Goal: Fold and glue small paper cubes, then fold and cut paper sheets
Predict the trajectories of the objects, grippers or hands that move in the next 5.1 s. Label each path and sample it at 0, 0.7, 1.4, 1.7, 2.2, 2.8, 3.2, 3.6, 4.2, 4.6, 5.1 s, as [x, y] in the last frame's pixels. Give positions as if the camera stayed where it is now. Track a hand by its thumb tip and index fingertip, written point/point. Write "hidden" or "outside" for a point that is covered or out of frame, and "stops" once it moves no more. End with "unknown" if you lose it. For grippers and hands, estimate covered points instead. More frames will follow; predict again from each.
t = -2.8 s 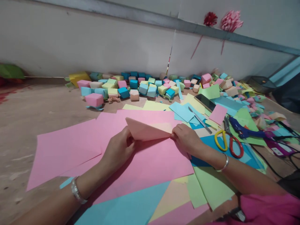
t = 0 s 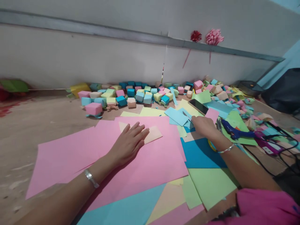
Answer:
peach paper sheet folded into a triangle: [144, 133] [139, 135] [125, 135] [124, 135] [124, 135] [123, 135] [123, 135] [123, 135] [122, 135] [120, 135] [126, 139]
thin metal craft knife: [189, 118] [165, 132] [165, 138] [165, 139] [164, 141] [162, 142] [160, 142] [157, 143] [150, 147] [143, 151] [137, 154]
left hand: [143, 140]/[149, 131] [139, 141]/[146, 131] [151, 147]/[156, 135] stops
right hand: [198, 122]/[196, 123] [173, 132]/[166, 132] [170, 137]/[164, 139] [172, 137]/[166, 140] [170, 140]/[164, 144] [170, 142]/[163, 146] [167, 142]/[164, 144] [159, 143]/[168, 145] [147, 150]/[153, 150] [142, 153]/[144, 152] [139, 153]/[148, 154]

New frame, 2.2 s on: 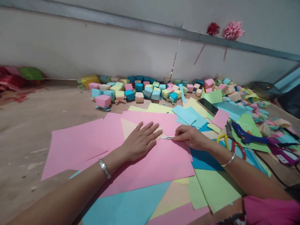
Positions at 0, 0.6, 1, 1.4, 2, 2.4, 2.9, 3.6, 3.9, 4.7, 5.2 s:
peach paper sheet folded into a triangle: [132, 129] [131, 129] [131, 129] [131, 129] [130, 129] [129, 129] [134, 133] [135, 133] [136, 132] [146, 152] [142, 121]
thin metal craft knife: [171, 138] [168, 139] [166, 139] [164, 140] [157, 143] [150, 147] [144, 149] [136, 165] [163, 140] [191, 121] [191, 121]
right hand: [177, 138]/[171, 142] [177, 140]/[169, 144] [173, 140]/[170, 142] [166, 140]/[174, 143] [154, 146]/[160, 147] [149, 148]/[151, 148] [146, 148]/[155, 150] [141, 165]/[152, 163] [171, 141]/[171, 143] [169, 157]/[167, 152] [179, 131]/[178, 136]

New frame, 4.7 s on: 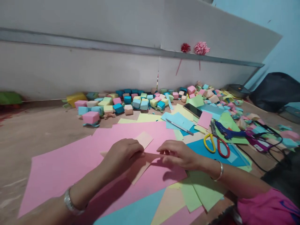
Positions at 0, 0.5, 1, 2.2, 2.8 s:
peach paper sheet folded into a triangle: [138, 162] [132, 133] [79, 144] stops
peach paper strip: [143, 141] [143, 141] [143, 141] [174, 105] [179, 112]
left hand: [143, 153]/[142, 157] [116, 132]/[114, 136] unknown
right hand: [159, 163]/[158, 160] [168, 137]/[168, 142] [161, 181]/[151, 167] [174, 128]/[176, 132] [164, 187]/[160, 186]

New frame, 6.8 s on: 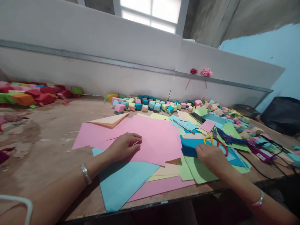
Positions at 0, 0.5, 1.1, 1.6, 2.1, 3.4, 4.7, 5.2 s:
dark blue paper sheet: [197, 145] [201, 137] [208, 126] [199, 86] [155, 137] [180, 132] [174, 128] [174, 128]
large light green paper sheet: [202, 171] [202, 171] [202, 171] [202, 171] [202, 171] [202, 171] [227, 143] [172, 141]

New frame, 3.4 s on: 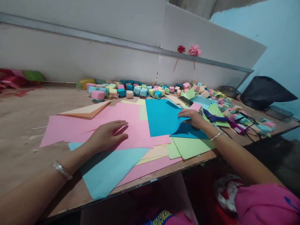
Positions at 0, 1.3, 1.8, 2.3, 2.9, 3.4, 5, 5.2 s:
large light green paper sheet: [192, 147] [204, 123] [148, 127] [116, 129] [134, 144] [137, 155] [128, 122] [129, 124]
left hand: [129, 135]/[129, 124] [122, 126]/[123, 123] [119, 123]/[121, 122] [86, 106]/[106, 109] [112, 124]/[113, 118] [121, 131]/[125, 125] [110, 120]/[112, 118] [102, 117]/[101, 113]
right hand: [182, 118]/[177, 116] [239, 114]/[240, 103] unknown

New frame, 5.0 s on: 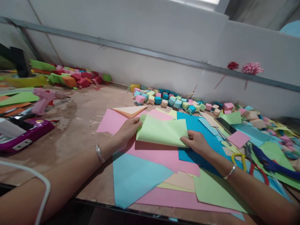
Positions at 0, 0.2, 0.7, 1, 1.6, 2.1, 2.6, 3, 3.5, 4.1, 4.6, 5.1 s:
large light green paper sheet: [162, 132] [162, 133] [160, 138] [159, 139] [159, 138] [161, 139] [161, 139] [162, 140] [161, 138] [160, 138] [156, 137] [162, 136]
left hand: [148, 125]/[150, 123] [142, 120]/[142, 115] [141, 126]/[144, 119] [141, 127]/[145, 123] [141, 125]/[147, 118] [149, 145]/[154, 142] [156, 153]/[165, 142] [158, 158]/[167, 143] [158, 160]/[168, 145] stops
right hand: [181, 137]/[190, 141] [181, 139]/[191, 142] [182, 138]/[180, 129] [181, 141]/[176, 140] [180, 142]/[176, 141] [180, 142]/[176, 142] [181, 142]/[176, 141] [185, 145]/[177, 141] [190, 144]/[178, 139] [160, 140]/[158, 127] [165, 130]/[164, 120] [194, 134]/[187, 127]

